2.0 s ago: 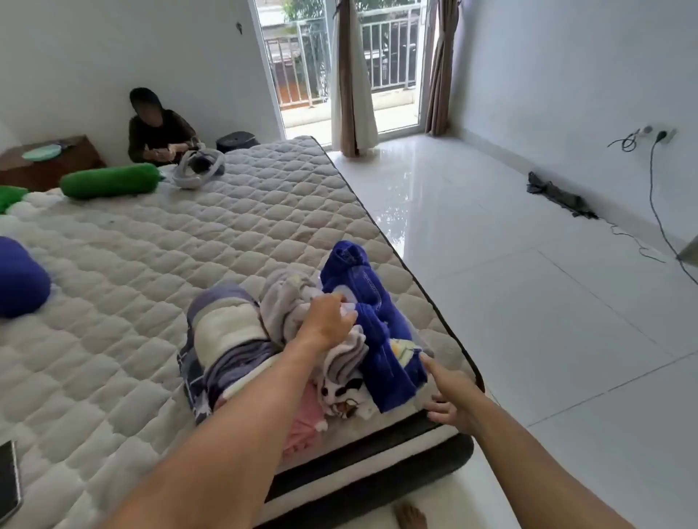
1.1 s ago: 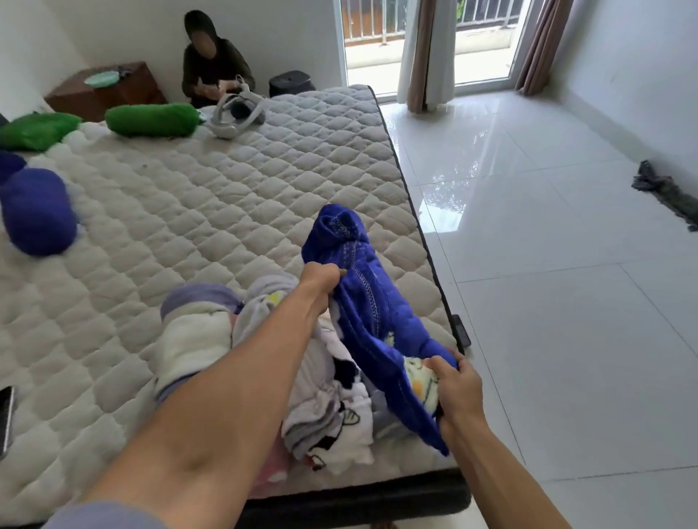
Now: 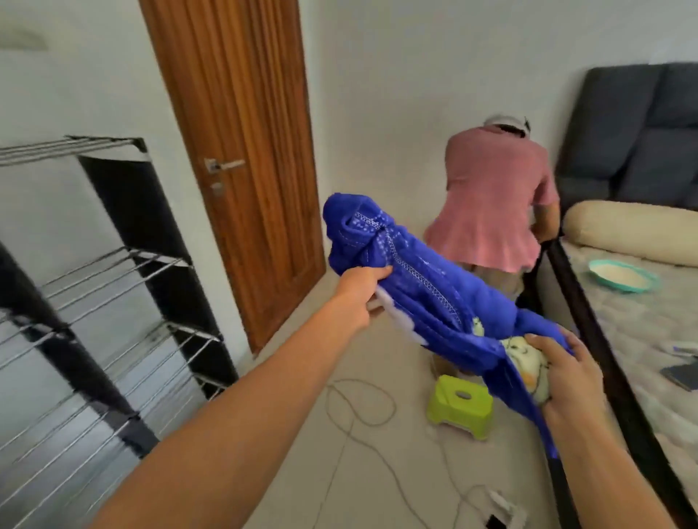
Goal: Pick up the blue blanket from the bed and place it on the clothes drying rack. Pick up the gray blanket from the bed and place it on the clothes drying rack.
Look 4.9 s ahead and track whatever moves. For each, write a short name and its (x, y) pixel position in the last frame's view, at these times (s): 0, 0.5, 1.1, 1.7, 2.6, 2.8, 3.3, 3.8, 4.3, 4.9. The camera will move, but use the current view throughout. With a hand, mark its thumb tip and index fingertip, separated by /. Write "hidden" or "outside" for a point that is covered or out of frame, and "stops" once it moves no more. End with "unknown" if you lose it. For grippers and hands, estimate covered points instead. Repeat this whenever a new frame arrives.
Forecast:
blue blanket with yellow cartoon print: (442, 305) (237, 262) (164, 240) (149, 247) stops
left hand: (393, 273)/(389, 273) (183, 256)/(173, 257) (121, 230)/(118, 231) (116, 240)/(106, 245) (302, 246)/(302, 250) (384, 256)/(380, 258) outside outside outside outside
right hand: (523, 339)/(537, 326) (293, 262)/(306, 249) (203, 236)/(220, 229) (183, 251)/(200, 243) (324, 270)/(322, 270) (425, 301)/(420, 300) outside outside outside outside

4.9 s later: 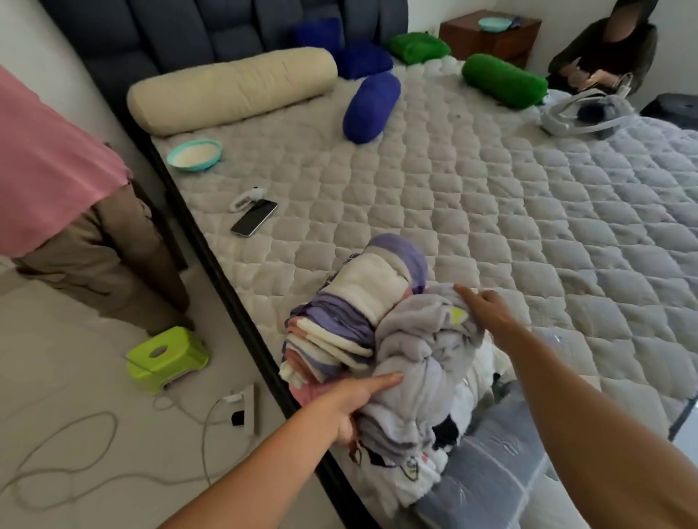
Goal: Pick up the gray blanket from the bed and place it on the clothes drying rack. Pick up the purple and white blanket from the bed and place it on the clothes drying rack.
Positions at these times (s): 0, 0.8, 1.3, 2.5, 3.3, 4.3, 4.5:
light gray blanket with yellow patch: (421, 365) (102, 442) outside hidden hidden hidden hidden
left hand: (414, 377)/(399, 395) outside unknown
right hand: (455, 283)/(463, 308) (221, 384)/(236, 373) outside unknown

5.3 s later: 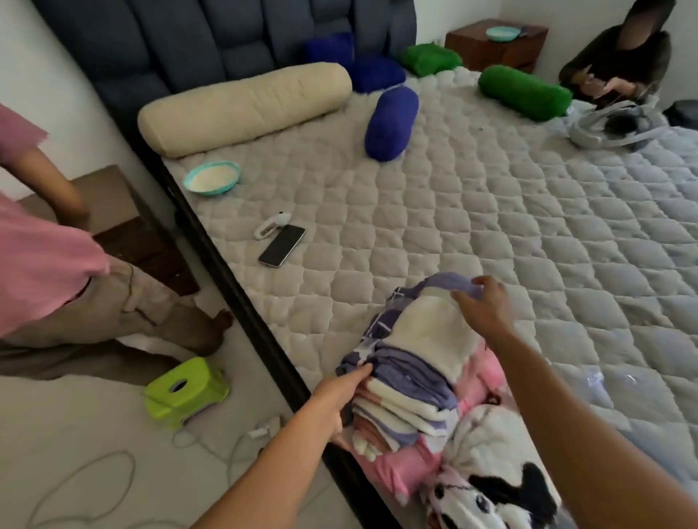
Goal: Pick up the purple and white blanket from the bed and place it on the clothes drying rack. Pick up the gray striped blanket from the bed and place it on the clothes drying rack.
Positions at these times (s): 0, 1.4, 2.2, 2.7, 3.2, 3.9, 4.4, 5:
right hand: (454, 290)/(472, 279) outside unknown

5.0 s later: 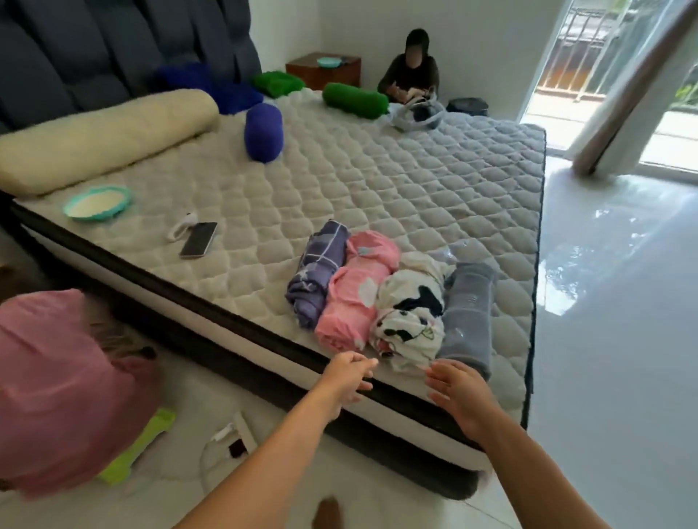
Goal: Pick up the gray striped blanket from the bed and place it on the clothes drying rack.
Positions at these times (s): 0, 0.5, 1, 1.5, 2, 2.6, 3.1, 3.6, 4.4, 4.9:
gray striped blanket: (469, 319) (469, 319) (467, 316) (483, 330) (403, 415) hidden hidden hidden hidden hidden
left hand: (377, 360)/(374, 367) (468, 337)/(450, 355) (458, 327)/(462, 348) (457, 331)/(445, 358) (315, 444)/(309, 454) unknown
right hand: (432, 365)/(426, 363) (489, 316)/(493, 316) (467, 271)/(478, 260) (490, 275)/(502, 287) (444, 353)/(448, 360) unknown

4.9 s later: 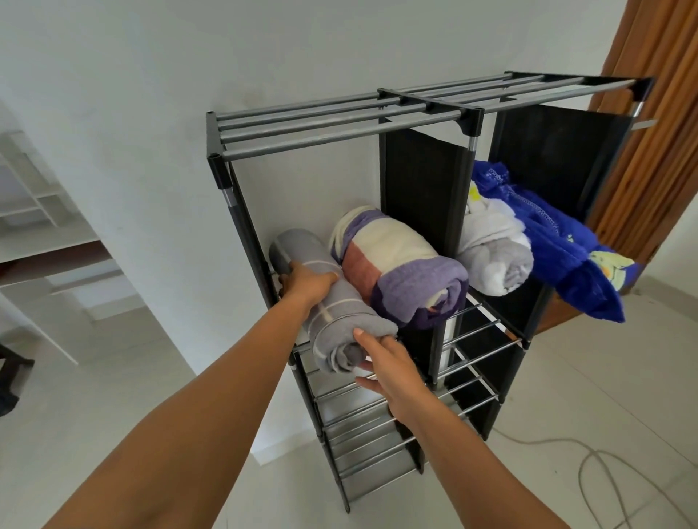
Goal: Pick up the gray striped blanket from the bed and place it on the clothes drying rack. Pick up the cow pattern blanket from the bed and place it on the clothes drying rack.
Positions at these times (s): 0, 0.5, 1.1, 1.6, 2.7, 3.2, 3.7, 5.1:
gray striped blanket: (327, 303) (356, 341) stops
left hand: (337, 272)/(292, 260) (382, 327)/(357, 298) outside unknown
right hand: (355, 327)/(354, 330) (430, 410)/(424, 403) unknown

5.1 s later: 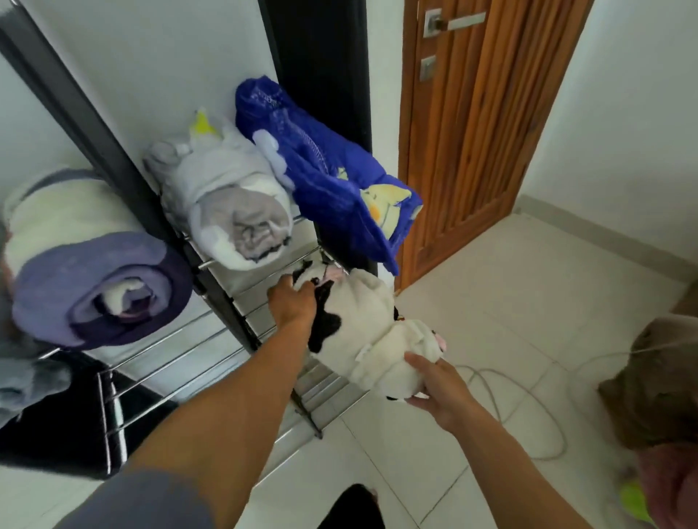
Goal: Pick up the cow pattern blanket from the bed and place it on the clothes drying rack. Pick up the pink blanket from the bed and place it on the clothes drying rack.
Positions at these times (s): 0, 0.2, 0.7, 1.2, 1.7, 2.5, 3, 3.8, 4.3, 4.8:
cow pattern blanket: (365, 330) (344, 299) (335, 287) (335, 287) (327, 291) stops
left hand: (308, 282)/(293, 277) (293, 248)/(277, 243) (309, 275)/(294, 257) (336, 304)/(326, 295) (603, 526)/outside unknown
right hand: (405, 354)/(408, 347) (370, 322)/(376, 314) (354, 306)/(359, 310) (396, 320)/(419, 306) outside unknown

